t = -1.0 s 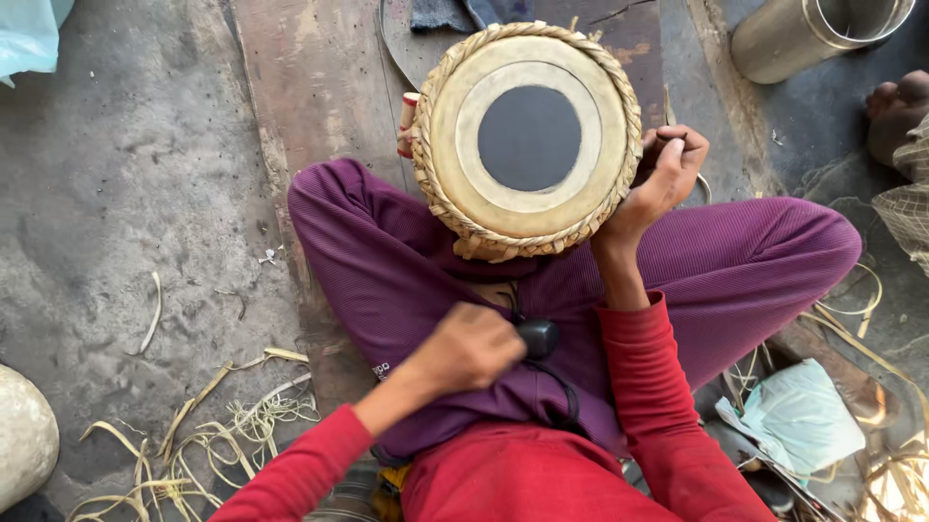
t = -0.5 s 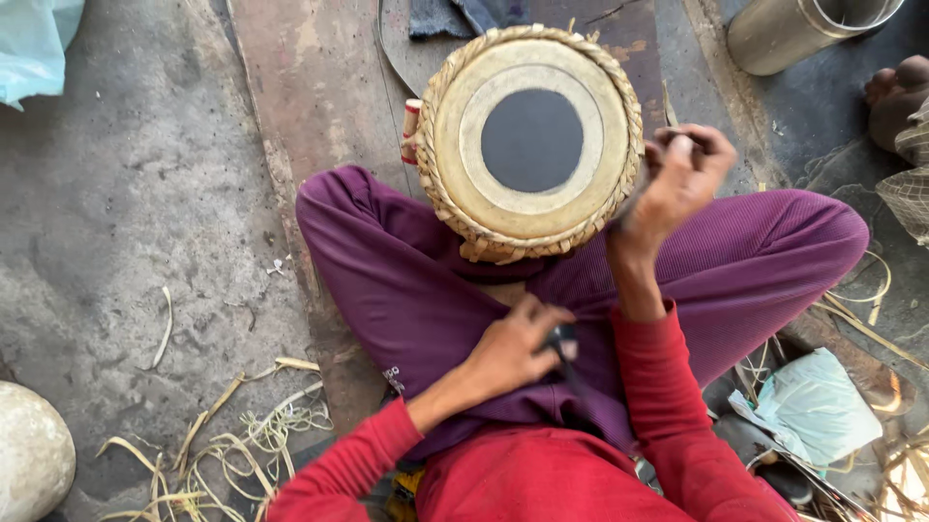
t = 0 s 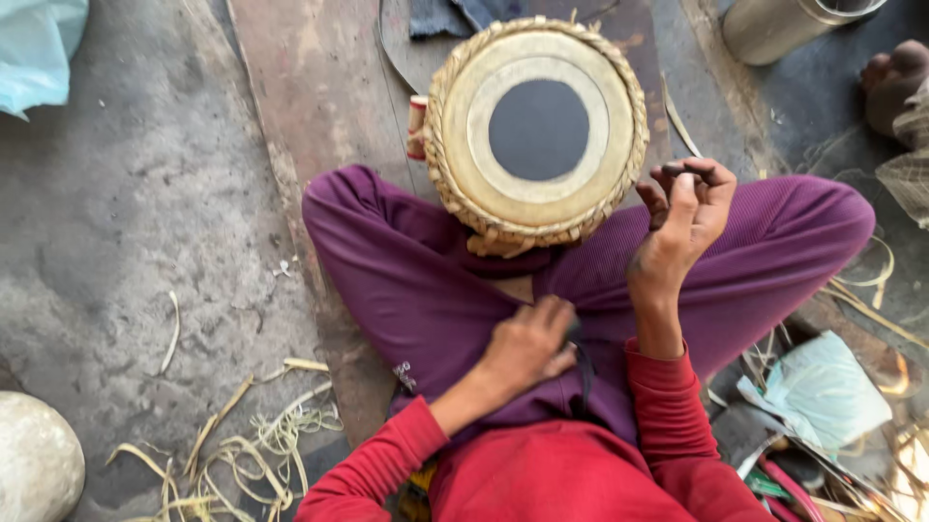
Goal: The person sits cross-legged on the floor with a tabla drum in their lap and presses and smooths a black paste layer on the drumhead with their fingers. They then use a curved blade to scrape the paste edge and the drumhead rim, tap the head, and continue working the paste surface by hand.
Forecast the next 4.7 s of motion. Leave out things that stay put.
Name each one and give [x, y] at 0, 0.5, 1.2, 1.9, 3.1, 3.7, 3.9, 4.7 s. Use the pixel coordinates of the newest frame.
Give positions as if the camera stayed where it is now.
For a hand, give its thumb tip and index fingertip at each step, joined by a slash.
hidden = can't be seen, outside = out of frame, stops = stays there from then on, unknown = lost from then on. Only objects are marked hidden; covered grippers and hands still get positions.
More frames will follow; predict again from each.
smooth black polishing stone: [566, 334] [464, 316] [611, 264] [538, 180] hidden hidden [549, 210] hidden
tabla drum with black center: [537, 130] [537, 130] [537, 130] [549, 121] [555, 126] [556, 127] [557, 105] [562, 120]
left hand: [567, 352]/[563, 304] [474, 364]/[457, 264] [594, 299]/[586, 263] [495, 179]/[501, 141] [512, 196]/[524, 146] [511, 192]/[466, 134] [515, 190]/[469, 133] [505, 188]/[474, 132]
right hand: [692, 187]/[697, 176] [733, 256]/[737, 241] [679, 179]/[635, 189] [541, 143]/[536, 109] [611, 73]/[607, 43] [601, 80]/[597, 49] [571, 121]/[561, 92] [572, 65]/[566, 27]

